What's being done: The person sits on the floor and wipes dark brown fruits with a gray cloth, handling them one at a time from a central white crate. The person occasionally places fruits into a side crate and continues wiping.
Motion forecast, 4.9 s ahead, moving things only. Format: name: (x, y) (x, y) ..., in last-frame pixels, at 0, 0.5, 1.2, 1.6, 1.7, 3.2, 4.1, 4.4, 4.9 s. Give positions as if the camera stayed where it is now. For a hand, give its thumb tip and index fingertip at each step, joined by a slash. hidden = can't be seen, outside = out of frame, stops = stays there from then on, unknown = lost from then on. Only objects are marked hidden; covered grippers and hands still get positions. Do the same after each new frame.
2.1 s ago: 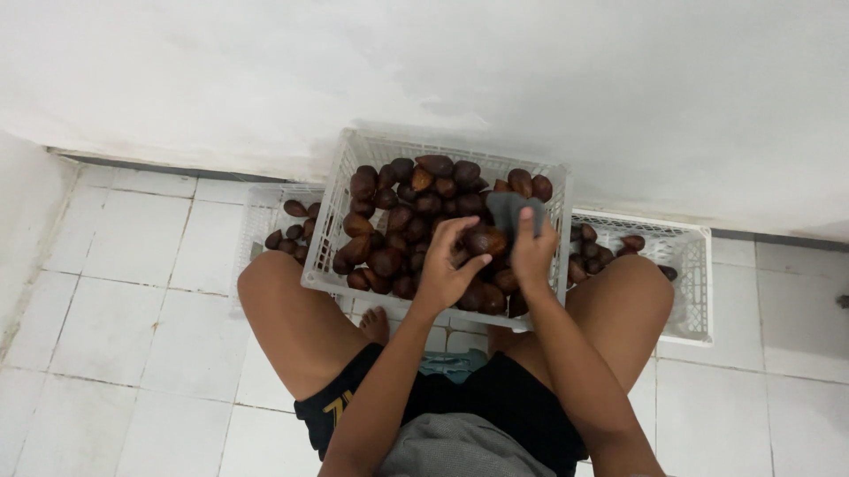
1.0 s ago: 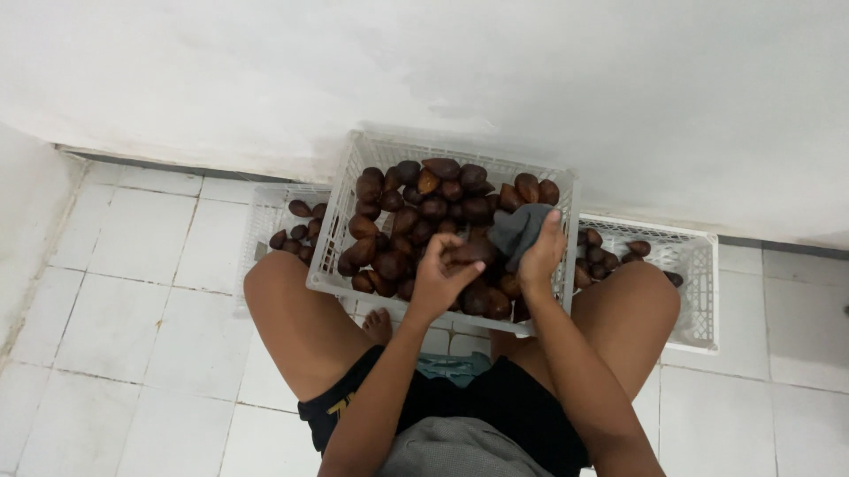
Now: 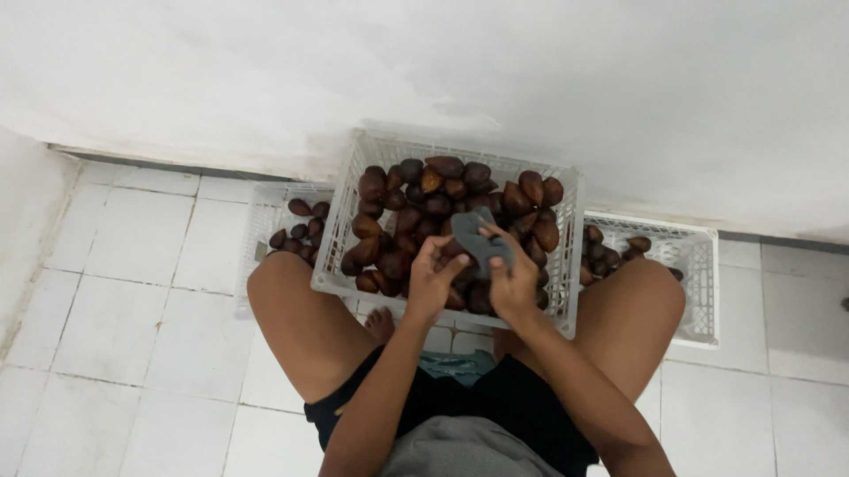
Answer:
gray cloth: (480, 240) (536, 230) (495, 255) (493, 257) (493, 258) (482, 253) (507, 250) (495, 263) (495, 255)
left hand: (464, 254)/(459, 241) (445, 255)/(444, 225) (452, 257)/(452, 232) (446, 265)/(454, 239) (446, 267)/(453, 241) (462, 264)/(453, 226) (475, 272)/(461, 243) (467, 265)/(457, 245) (452, 249)/(459, 251)
right hand: (495, 257)/(484, 228) (588, 220)/(555, 212) (533, 241)/(512, 230) (527, 241)/(509, 229) (525, 241)/(509, 229) (463, 258)/(476, 242) (498, 247)/(505, 247) (479, 253)/(483, 255) (485, 246)/(487, 245)

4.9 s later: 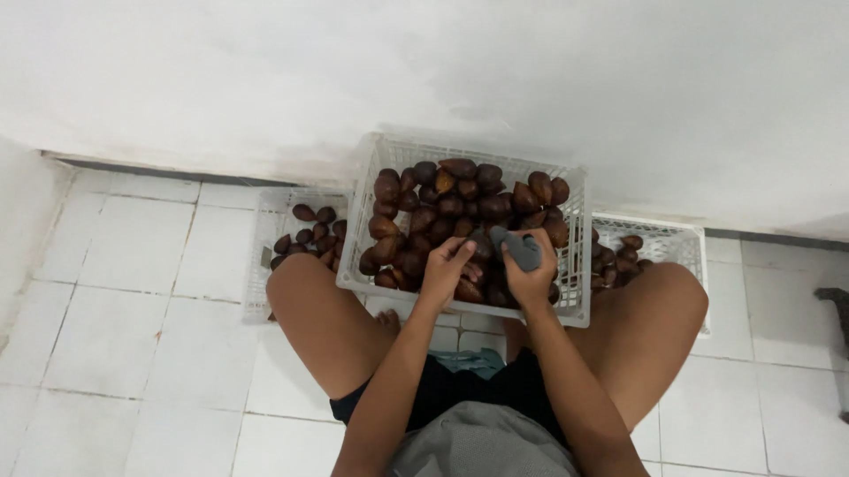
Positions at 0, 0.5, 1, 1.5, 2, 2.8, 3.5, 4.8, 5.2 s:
gray cloth: (517, 246) (498, 254) (518, 241) (503, 248) (499, 252) (512, 247) stops
dark brown fruit: (479, 245) (472, 247) (475, 240) (472, 246) (474, 248) (481, 247) (481, 242) (459, 252) (459, 257)
left hand: (473, 244)/(478, 246) (471, 237)/(474, 243) (487, 248)/(477, 227) (486, 255)/(477, 228) (491, 264)/(476, 233) (494, 266)/(480, 225) (484, 247)/(480, 228) (462, 238)/(467, 237) (462, 235)/(470, 248)
right hand: (507, 239)/(510, 238) (484, 253)/(492, 238) (510, 238)/(515, 228) (494, 244)/(496, 235) (489, 247)/(491, 237) (490, 248)/(499, 236) (495, 242)/(503, 230) (507, 236)/(515, 230) (507, 235)/(515, 231)

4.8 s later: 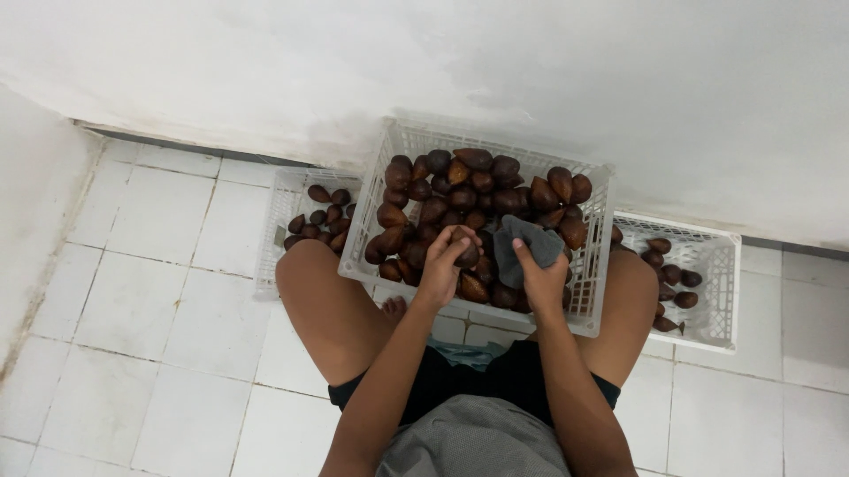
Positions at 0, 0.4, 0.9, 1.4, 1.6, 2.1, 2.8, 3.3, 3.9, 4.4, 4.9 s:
left hand: (468, 235)/(474, 235) (468, 233)/(476, 246) (459, 235)/(480, 242) (478, 245)/(481, 248) (481, 253)/(481, 249) (477, 255)/(479, 251) (475, 264)/(478, 260) (476, 264)/(479, 259) (476, 265)/(478, 263) (475, 256)/(476, 257) (481, 249)/(481, 258)

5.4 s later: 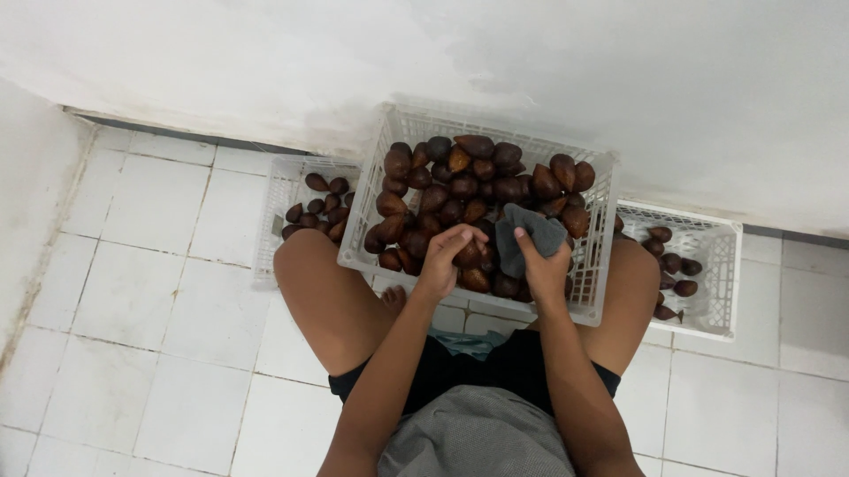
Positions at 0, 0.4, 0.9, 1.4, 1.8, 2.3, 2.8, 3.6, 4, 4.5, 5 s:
gray cloth: (528, 235) (528, 234) (529, 235) (527, 237) (512, 240) (516, 238) (497, 246) (505, 232) (507, 222) (536, 215) (530, 216)
dark brown fruit: (466, 252) (464, 251) (462, 248) (461, 249) (463, 251) (463, 232) (474, 249) (475, 242) (487, 243) (499, 248) (501, 251)
left hand: (469, 228)/(484, 240) (471, 232)/(483, 231) (466, 225)/(484, 223) (464, 226)/(483, 225) (467, 229)/(488, 223) (462, 229)/(469, 209) (490, 259)/(490, 236) (484, 247)/(461, 207) (485, 240)/(470, 210) (487, 244)/(484, 217) (494, 250)/(486, 215)
right hand: (518, 224)/(528, 218) (519, 224)/(528, 218) (518, 227)/(530, 219) (515, 228)/(525, 224) (503, 234)/(512, 230) (500, 240)/(518, 218) (476, 235)/(487, 229) (496, 213)/(492, 232) (504, 211)/(492, 210) (545, 194)/(534, 219) (540, 192)/(532, 220)

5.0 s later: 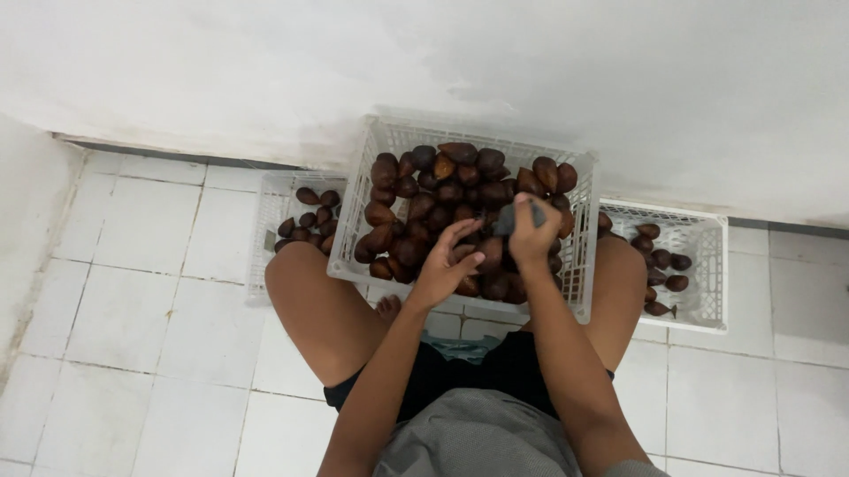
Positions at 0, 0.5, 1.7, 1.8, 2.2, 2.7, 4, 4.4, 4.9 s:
gray cloth: (515, 219) (493, 235) (509, 215) (511, 220) (506, 228) (514, 231) (513, 237) stops
dark brown fruit: (488, 254) (477, 235) (481, 240) (476, 238) (468, 230) stops
left hand: (481, 254)/(472, 220) (469, 239)/(461, 233) (482, 255)/(477, 225) (477, 251)/(472, 223) (474, 241)/(468, 225) (479, 242)/(469, 227) (483, 250)/(471, 226) (478, 245)/(468, 221) (477, 242)/(466, 223)
right hand: (523, 195)/(517, 222) (505, 187)/(486, 207) (500, 196)/(501, 215) (509, 192)/(506, 207) (486, 222)/(489, 208) (498, 221)/(496, 217) (498, 226)/(494, 232) (497, 221)/(495, 219) (494, 229)/(486, 222)

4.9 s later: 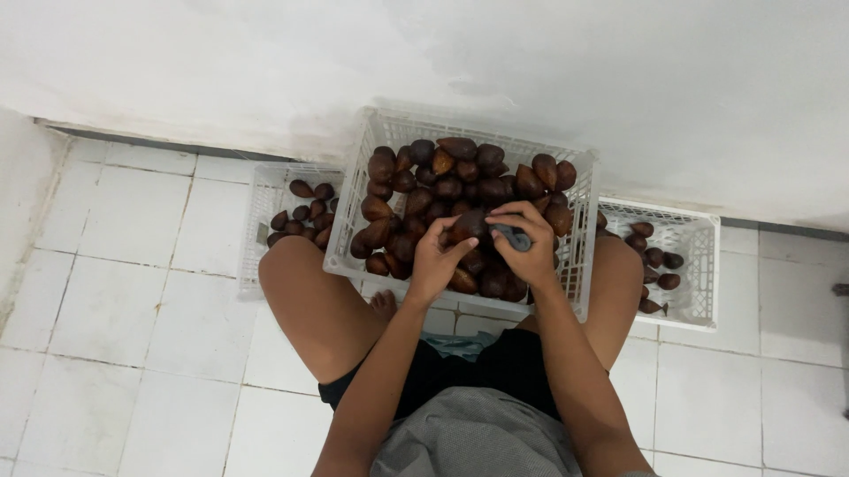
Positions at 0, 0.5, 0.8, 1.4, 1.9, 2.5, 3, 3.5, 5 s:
gray cloth: (512, 237) (519, 230) (509, 230) (510, 230) (519, 228) (483, 244) (507, 228) (494, 236) (492, 225)
dark brown fruit: (470, 227) (471, 225) (470, 226) (473, 228) (475, 230) (462, 242) (476, 236) (481, 241) (470, 242)
left hand: (476, 239)/(465, 219) (474, 238)/(464, 221) (476, 238)/(466, 221) (474, 239)/(467, 225) (477, 242)/(470, 229) (474, 245)/(472, 233) (482, 244)/(473, 232) (489, 252)/(484, 234) (478, 247)/(474, 229)
right hand: (494, 226)/(486, 219) (504, 218)/(502, 216) (495, 224)/(497, 216) (495, 217)/(493, 216) (508, 216)/(505, 213) (465, 242)/(465, 220) (522, 192)/(508, 197) (492, 197)/(481, 213) (479, 205)/(478, 214)

